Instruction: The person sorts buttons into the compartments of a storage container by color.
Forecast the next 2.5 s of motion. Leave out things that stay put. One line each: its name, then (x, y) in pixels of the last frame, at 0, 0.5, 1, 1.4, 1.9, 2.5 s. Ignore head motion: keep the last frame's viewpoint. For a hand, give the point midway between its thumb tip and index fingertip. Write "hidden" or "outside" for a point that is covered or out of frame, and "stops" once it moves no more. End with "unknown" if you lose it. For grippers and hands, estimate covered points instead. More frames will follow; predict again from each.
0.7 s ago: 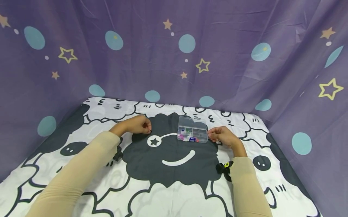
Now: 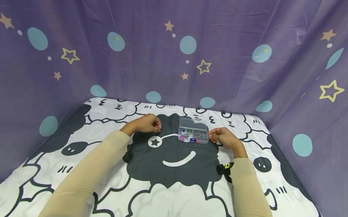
small red button: (161, 130) (170, 128) (181, 128) (189, 129) (195, 130) (194, 132)
left hand: (155, 131) (164, 129) (176, 129) (184, 130) (190, 131) (190, 130)

